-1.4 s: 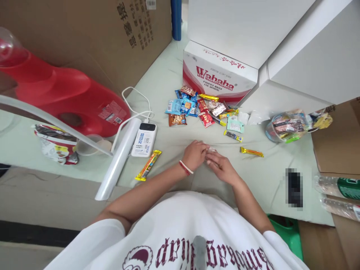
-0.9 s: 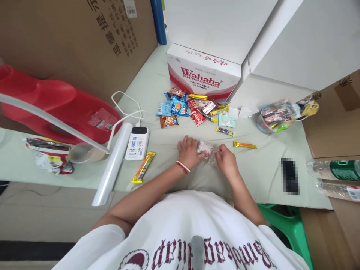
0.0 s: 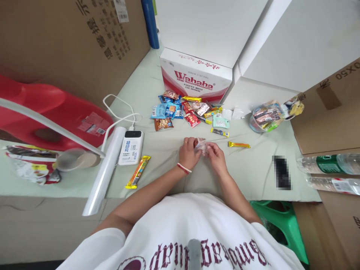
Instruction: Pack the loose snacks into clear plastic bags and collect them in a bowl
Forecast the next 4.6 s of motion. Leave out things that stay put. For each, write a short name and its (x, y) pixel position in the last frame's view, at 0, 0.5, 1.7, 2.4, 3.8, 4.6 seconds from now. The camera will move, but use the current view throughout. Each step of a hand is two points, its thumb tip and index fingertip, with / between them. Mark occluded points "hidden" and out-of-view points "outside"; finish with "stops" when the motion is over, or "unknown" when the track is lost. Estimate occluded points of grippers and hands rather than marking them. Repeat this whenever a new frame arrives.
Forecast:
plastic-wrapped brown snack packets: (201, 146) (233, 134) (240, 120) stops
clear plastic wrap: (239, 113) (239, 113) (212, 143) (207, 157) (191, 162) (196, 162)
mint green snack packet: (221, 120) (221, 120) (207, 134) (208, 137) stops
left hand: (199, 149)/(197, 142) (198, 170)/(207, 154) (186, 161)/(185, 160) (192, 161)/(188, 165) (188, 154)/(184, 154) (183, 141)/(180, 145)
right hand: (208, 145)/(206, 144) (232, 135)/(236, 129) (211, 145)/(212, 147) (217, 153)/(218, 155) (190, 158)/(192, 160) (212, 151)/(215, 154)

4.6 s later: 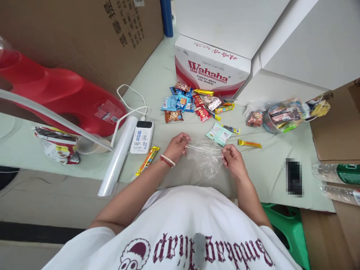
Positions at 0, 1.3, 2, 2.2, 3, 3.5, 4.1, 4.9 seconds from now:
clear plastic wrap: (204, 158) (185, 153) (200, 154) (199, 161) (199, 159) (195, 156) (201, 152) (201, 152)
red snack packets: (202, 112) (202, 112) (202, 112) (202, 112) (202, 112) (202, 112) (202, 112) (195, 100)
left hand: (193, 135)/(189, 139) (181, 134)/(181, 135) (169, 169)/(174, 168) (178, 166)/(178, 169) (188, 148)/(187, 152) (169, 140)/(166, 136) (181, 159)/(187, 154) (189, 161)/(193, 152)
right hand: (222, 149)/(224, 152) (189, 149)/(188, 134) (228, 157)/(224, 158) (224, 163)/(218, 164) (212, 165)/(215, 152) (219, 148)/(220, 152) (233, 128)/(231, 129) (196, 102)/(199, 95)

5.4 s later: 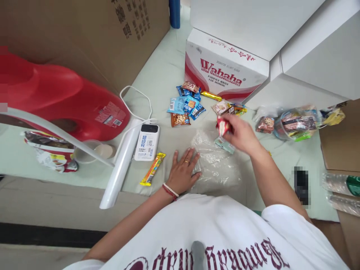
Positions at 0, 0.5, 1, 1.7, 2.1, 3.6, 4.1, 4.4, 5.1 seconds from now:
clear plastic wrap: (215, 161) (215, 161) (216, 155) (210, 154) (213, 157) (265, 134) (265, 135) stops
red snack packets: (223, 126) (212, 159) (212, 159) (212, 159) (209, 156) (263, 134) (264, 135) (265, 136) (267, 138)
clear plastic wrap: hidden hidden hidden (266, 112) (266, 112) (266, 112) (264, 113) (255, 116) (221, 163)
left hand: (200, 172)/(200, 154) (180, 182)/(195, 170) (191, 158)/(188, 162) (192, 149)/(186, 145) (200, 154)/(202, 154) (192, 170)/(193, 161) (187, 171)/(189, 169) (190, 171)/(192, 170) (214, 162)/(215, 165)
right hand: (221, 133)/(218, 118) (224, 184)/(220, 166) (232, 159)/(230, 163) (212, 144)/(207, 145) (210, 168)/(201, 164) (266, 131)/(270, 131) (266, 114)/(263, 113) (252, 118)/(254, 120) (222, 165)/(222, 162)

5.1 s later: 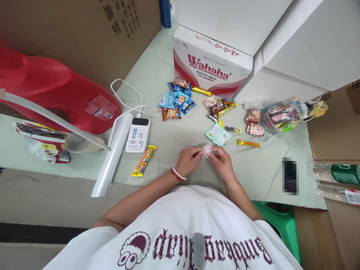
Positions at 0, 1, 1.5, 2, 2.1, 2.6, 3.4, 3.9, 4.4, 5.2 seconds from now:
clear plastic wrap: (207, 151) (205, 152) (192, 169) (194, 164) (193, 164) (194, 170) (200, 179) (204, 170) (204, 170) (205, 167)
left hand: (203, 152)/(204, 155) (186, 152)/(185, 153) (182, 163)/(187, 163) (181, 157)/(178, 161) (181, 158)/(178, 161) (183, 172)/(183, 177) (192, 158)/(196, 157) (191, 162)/(187, 155) (183, 170)/(182, 166) (193, 176)/(193, 177)
right hand: (209, 154)/(210, 152) (229, 152)/(224, 152) (198, 163)/(192, 163) (210, 176)/(206, 174) (214, 179)/(209, 177) (200, 154)/(197, 152) (212, 156)/(212, 157) (218, 149)/(220, 149) (203, 174)/(204, 168) (196, 173)/(196, 174)

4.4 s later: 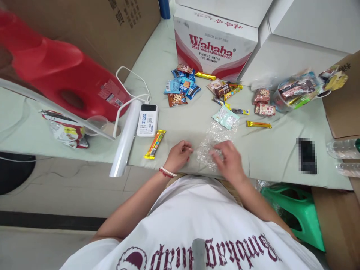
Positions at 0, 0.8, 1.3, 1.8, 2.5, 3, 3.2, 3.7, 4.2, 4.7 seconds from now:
clear plastic wrap: (214, 144) (217, 142) (217, 142) (216, 142) (213, 144) (208, 148) (207, 143) (205, 147) (199, 146) (205, 145)
left hand: (192, 150)/(192, 148) (203, 155)/(203, 157) (202, 148)/(201, 153) (202, 148)/(203, 151) (195, 144)/(194, 148) (192, 150)/(191, 149) (192, 139)/(185, 132) (180, 130)/(182, 138) (176, 140)/(179, 142) (194, 120)/(193, 130)
right hand: (213, 151)/(213, 147) (206, 151)/(206, 154) (204, 149)/(204, 152) (205, 147)/(206, 151) (214, 144)/(215, 148) (208, 142)/(207, 140) (200, 139)/(197, 142) (233, 150)/(233, 147) (212, 126)/(212, 131) (223, 129)/(222, 133)

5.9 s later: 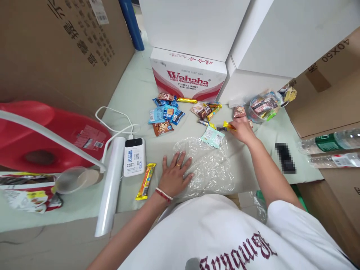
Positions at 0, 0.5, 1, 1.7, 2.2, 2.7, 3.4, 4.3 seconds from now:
clear plastic wrap: (204, 167) (204, 167) (204, 167) (204, 167) (204, 167) (201, 160) (200, 156) (189, 153)
orange and yellow snack bar: hidden (227, 116) (220, 119) (207, 174) (212, 176) (215, 182) (215, 182) (191, 176)
dark snack bar with yellow ends: (222, 128) hidden hidden (198, 161) (201, 162) (202, 162) (202, 162) (189, 158)
yellow snack bar: (214, 113) (214, 113) (217, 118) (196, 155) (197, 154) (200, 151) (197, 150) (190, 154)
left hand: (191, 173)/(192, 159) (192, 174)/(192, 160) (192, 175)/(188, 155) (193, 174)/(187, 155) (186, 181)/(192, 167) (180, 176)/(184, 168) (181, 151)/(179, 145) (183, 151)/(181, 150)

